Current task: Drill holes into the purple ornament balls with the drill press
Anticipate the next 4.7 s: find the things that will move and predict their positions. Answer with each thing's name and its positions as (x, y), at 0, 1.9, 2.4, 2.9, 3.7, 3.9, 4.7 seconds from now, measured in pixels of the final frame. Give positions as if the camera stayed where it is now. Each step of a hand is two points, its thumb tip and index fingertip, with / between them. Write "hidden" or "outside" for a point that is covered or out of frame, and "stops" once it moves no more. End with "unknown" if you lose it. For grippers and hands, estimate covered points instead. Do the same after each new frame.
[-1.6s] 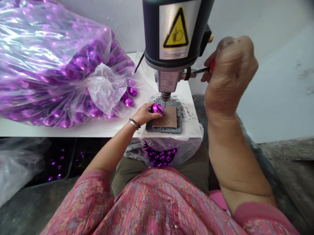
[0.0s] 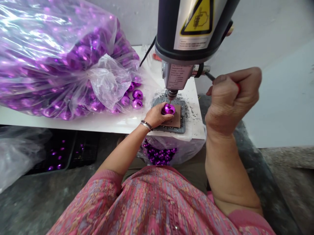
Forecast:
drill press feed lever with red knob: (216, 80) (225, 68) (227, 58) (228, 49) (209, 82) (207, 84) (224, 65)
purple ornament ball: (137, 104) (144, 104) (156, 107) (169, 110) (169, 110) (169, 111) hidden
left hand: (172, 116)/(169, 107) (149, 106)/(144, 98) unknown
right hand: (222, 75)/(218, 87) (259, 34)/(238, 64) unknown

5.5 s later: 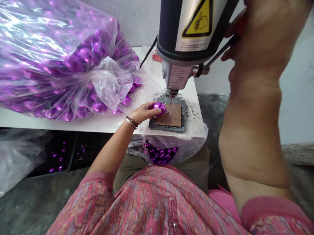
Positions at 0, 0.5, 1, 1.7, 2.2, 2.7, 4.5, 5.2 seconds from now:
drill press feed lever with red knob: (227, 46) (223, 43) (217, 61) (209, 83) (221, 64) (220, 68) hidden (209, 82)
purple ornament ball: (158, 108) (166, 109) (169, 110) (170, 110) (166, 114) hidden hidden hidden
purple ornament ball: hidden hidden hidden hidden hidden (128, 101) (169, 110) (169, 110)
left hand: (161, 110)/(162, 108) (167, 115)/(165, 105) (171, 116)/(170, 107) (171, 116)/(171, 107) (170, 123)/(170, 110) (136, 101)/(133, 96) (171, 116)/(170, 104) (170, 116)/(169, 103)
right hand: outside/(247, 25) outside/(242, 12) unknown

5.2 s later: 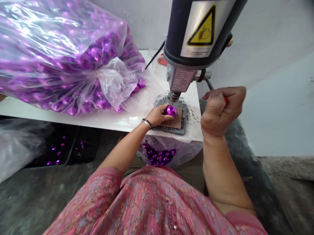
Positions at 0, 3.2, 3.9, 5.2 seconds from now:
drill press feed lever with red knob: (210, 86) (219, 77) (218, 79) (224, 55)
purple ornament ball: hidden hidden (141, 102) (162, 107)
large clear plastic bag of purple balls: (68, 59) (45, 28) (81, 50) (81, 50)
left hand: (171, 117)/(171, 105) (126, 79)/(127, 80) (135, 94)/(139, 95) (166, 108)/(161, 103)
right hand: (217, 94)/(212, 97) (245, 66)/(224, 75) (244, 67)/(224, 78) outside/(244, 25)

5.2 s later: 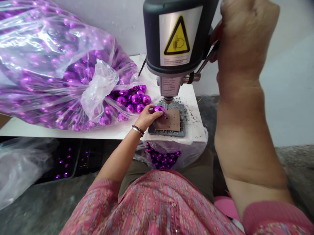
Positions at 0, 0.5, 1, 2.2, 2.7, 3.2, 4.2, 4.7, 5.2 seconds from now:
drill press feed lever with red knob: (210, 55) (210, 55) (209, 54) (200, 89) (215, 47) hidden (207, 58) (208, 57) (209, 55)
purple ornament ball: (159, 111) (165, 113) (168, 115) (170, 114) (168, 132) hidden hidden hidden hidden
purple ornament ball: (140, 108) (140, 108) (140, 108) (140, 108) (140, 108) (143, 108) (162, 114) (166, 113) (167, 114)
left hand: (163, 112)/(157, 107) (168, 119)/(165, 108) (168, 121)/(169, 108) (170, 122)/(170, 108) (167, 138)/(169, 125) (145, 112)/(139, 109) (165, 116)/(164, 112) (167, 116)/(167, 110) (170, 121)/(169, 108)

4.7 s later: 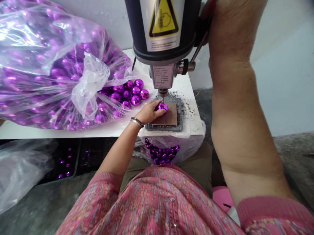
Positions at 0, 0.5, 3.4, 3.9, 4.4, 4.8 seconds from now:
drill press feed lever with red knob: (201, 43) (203, 41) (204, 40) (203, 41) (203, 43) (197, 74)
purple ornament ball: (144, 94) (144, 94) (156, 106) (161, 107) (164, 109) (165, 108)
left hand: (164, 111)/(163, 105) (166, 116)/(165, 103) (158, 106)/(152, 104) (164, 113)/(161, 105) (168, 115)/(165, 105) (168, 115)/(165, 105)

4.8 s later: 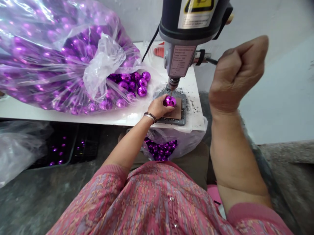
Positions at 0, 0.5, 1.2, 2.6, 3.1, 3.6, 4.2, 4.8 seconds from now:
drill press feed lever with red knob: (214, 62) (209, 67) (224, 37) (228, 25) (226, 29) (224, 32) (213, 66) (205, 74)
purple ornament ball: (142, 91) (142, 91) (142, 91) (158, 94) (166, 101) (169, 103) stops
left hand: (172, 109)/(170, 99) (173, 109)/(170, 98) (172, 109)/(169, 97) (159, 97)/(159, 89) (167, 107)/(166, 97) (172, 109)/(171, 98) stops
right hand: (231, 52)/(231, 65) (221, 72)/(214, 78) outside/(244, 16) outside unknown

